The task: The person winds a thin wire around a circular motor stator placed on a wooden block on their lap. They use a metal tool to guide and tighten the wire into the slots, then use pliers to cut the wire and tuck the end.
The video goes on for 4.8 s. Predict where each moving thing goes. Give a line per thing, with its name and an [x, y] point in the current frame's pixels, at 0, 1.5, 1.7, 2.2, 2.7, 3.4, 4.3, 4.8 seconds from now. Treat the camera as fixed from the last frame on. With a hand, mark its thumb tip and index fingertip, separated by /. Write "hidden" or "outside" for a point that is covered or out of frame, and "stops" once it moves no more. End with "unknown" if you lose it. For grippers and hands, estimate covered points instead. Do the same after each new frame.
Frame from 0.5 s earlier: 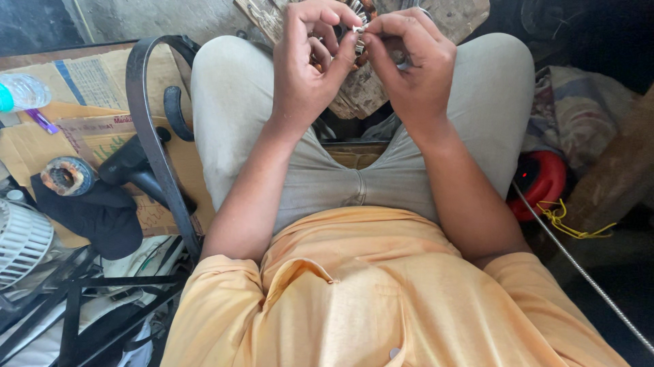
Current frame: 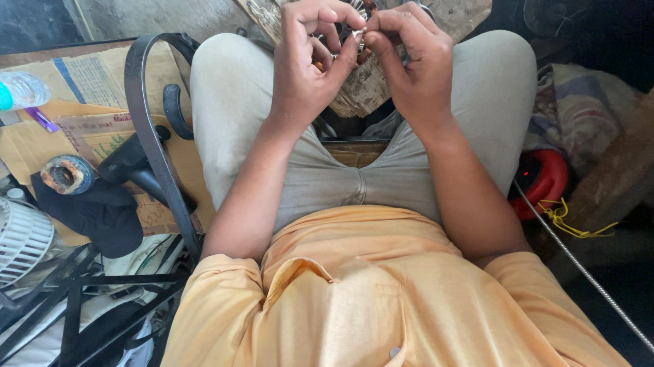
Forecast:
left hand: [359, 36]/[333, 15] [359, 39]/[335, 29] [357, 39]/[331, 37] [350, 38]/[331, 34] [330, 24]/[308, 2] [363, 29]/[361, 21] [362, 36]/[354, 11] [362, 35]/[354, 10]
right hand: [367, 33]/[371, 27] [369, 39]/[373, 34] [365, 41]/[370, 34] [366, 40]/[370, 38] [367, 37]/[375, 35] [372, 39]/[378, 30] [384, 33]/[378, 40] [383, 36]/[375, 44]

